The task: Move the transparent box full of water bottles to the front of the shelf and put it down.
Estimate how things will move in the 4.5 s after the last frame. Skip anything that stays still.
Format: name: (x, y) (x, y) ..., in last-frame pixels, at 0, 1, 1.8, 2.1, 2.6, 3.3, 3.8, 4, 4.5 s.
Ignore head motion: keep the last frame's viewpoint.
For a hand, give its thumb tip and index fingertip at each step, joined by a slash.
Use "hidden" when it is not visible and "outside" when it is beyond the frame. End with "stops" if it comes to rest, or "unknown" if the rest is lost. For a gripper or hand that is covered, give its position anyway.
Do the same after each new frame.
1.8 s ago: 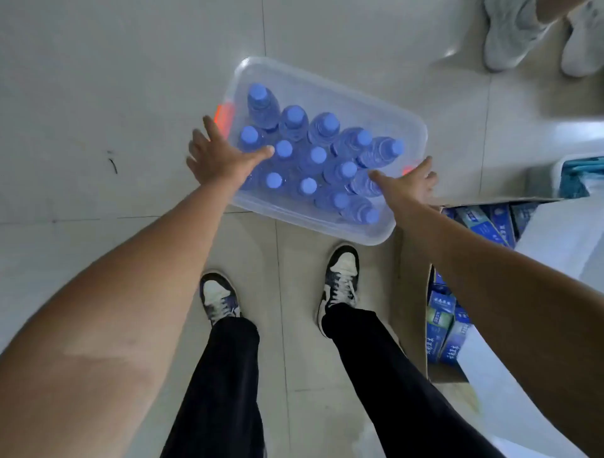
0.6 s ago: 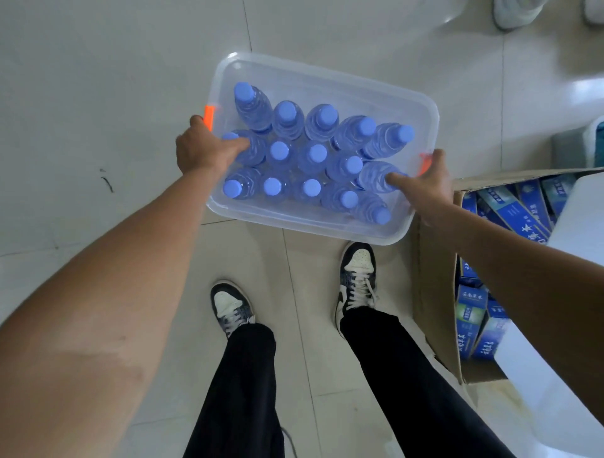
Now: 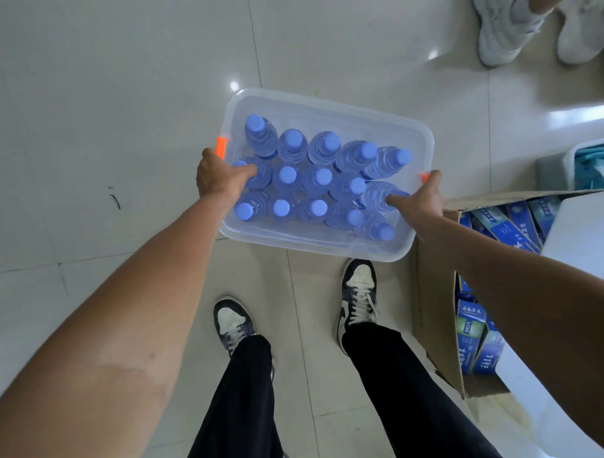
transparent plastic box with orange latches: (324, 175) hidden hidden hidden hidden hidden hidden outside outside
blue-capped water bottle: (349, 186) hidden hidden hidden hidden hidden outside outside outside
blue-capped water bottle: (381, 195) hidden hidden hidden hidden hidden outside outside outside
blue-capped water bottle: (345, 216) hidden hidden hidden hidden hidden outside outside outside
blue-capped water bottle: (377, 228) hidden hidden hidden hidden hidden outside outside outside
blue-capped water bottle: (282, 206) hidden hidden hidden hidden hidden outside outside outside
blue-capped water bottle: (314, 208) hidden hidden hidden hidden hidden outside outside outside

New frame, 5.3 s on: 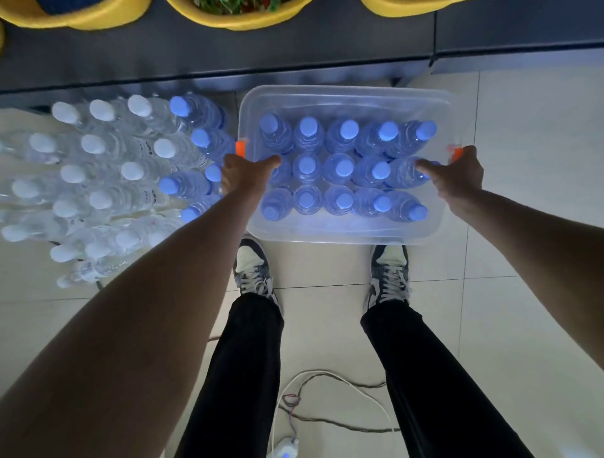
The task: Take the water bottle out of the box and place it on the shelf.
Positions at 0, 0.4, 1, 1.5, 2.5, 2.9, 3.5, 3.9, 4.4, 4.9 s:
transparent plastic box with orange latches: (345, 165) (356, 155) stops
blue-capped water bottle: (372, 171) (374, 173) (373, 172) (385, 156) hidden hidden hidden hidden hidden hidden
blue-capped water bottle: (406, 173) (407, 175) (406, 172) (434, 151) hidden hidden hidden hidden hidden hidden
left hand: (278, 158)/(239, 161) (293, 172)/(261, 148) (377, 179)/(383, 150) (397, 160)/(388, 129) unknown
right hand: (414, 161)/(447, 153) (418, 170)/(445, 141) (410, 184)/(413, 156) (430, 159)/(433, 137) unknown

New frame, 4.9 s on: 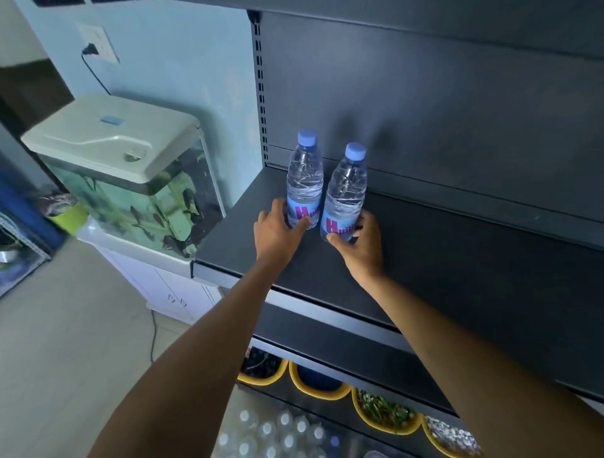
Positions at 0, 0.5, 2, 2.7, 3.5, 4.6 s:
blue-capped water bottle: (304, 181) (285, 153) (278, 140) stops
blue-capped water bottle: (344, 194) (319, 156) (307, 145) stops
left hand: (307, 217)/(290, 209) (286, 182)/(272, 173) (290, 182)/(261, 171) (490, 452)/(474, 408) outside outside
right hand: (328, 238)/(349, 217) (314, 192)/(325, 180) (319, 221)/(335, 202) outside outside outside

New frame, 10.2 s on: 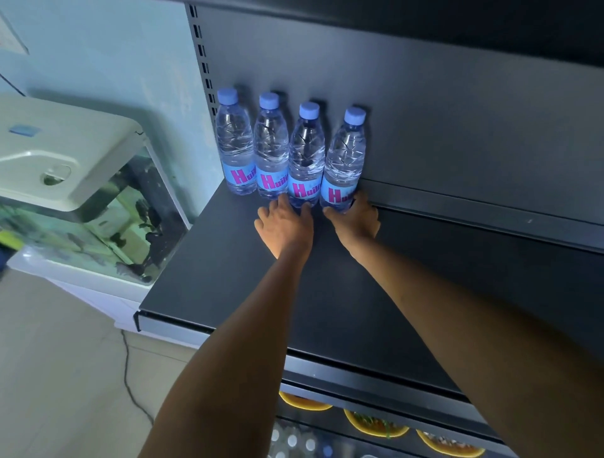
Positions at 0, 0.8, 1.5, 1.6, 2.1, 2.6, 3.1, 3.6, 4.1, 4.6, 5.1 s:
blue-capped water bottle: hidden hidden hidden hidden outside outside outside outside outside (571, 394) (483, 330)
blue-capped water bottle: hidden hidden hidden hidden outside outside outside outside outside outside (570, 352)
left hand: (302, 201)/(285, 202) (328, 224)/(307, 223) outside outside outside outside outside outside outside (597, 343)/(549, 339) (503, 320)/(451, 279)
right hand: (325, 206)/(350, 196) (361, 277)/(384, 249) outside outside outside outside outside outside outside outside (554, 337)/(562, 312)

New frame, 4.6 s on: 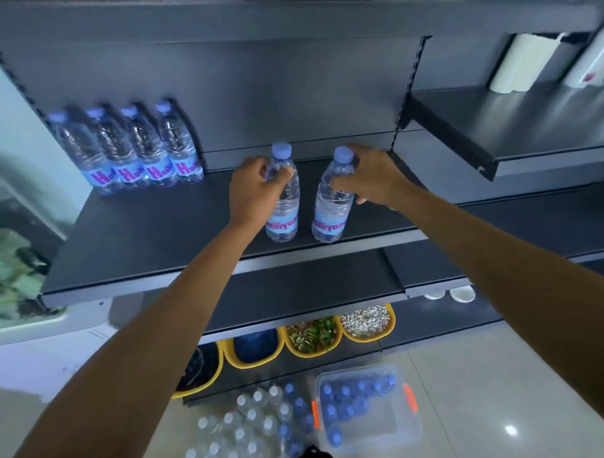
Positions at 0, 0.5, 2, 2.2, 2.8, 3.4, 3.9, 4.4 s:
blue-capped water bottle: (281, 194) (252, 189) (211, 150) (208, 146) (202, 141) stops
blue-capped water bottle: (334, 195) (306, 188) (255, 155) (246, 149) (235, 142) stops
left hand: (286, 168)/(278, 179) (264, 183)/(243, 177) (224, 189)/(208, 191) (219, 185)/(208, 189) (212, 179)/(204, 186) (214, 177)/(204, 184) (218, 173)/(202, 183) (271, 217)/(267, 212)
right hand: (330, 182)/(335, 171) (296, 184)/(302, 173) (254, 186)/(264, 166) (245, 181)/(255, 162) (242, 178)/(249, 171) (235, 174)/(253, 167) (243, 180)/(257, 173) (296, 224)/(300, 216)

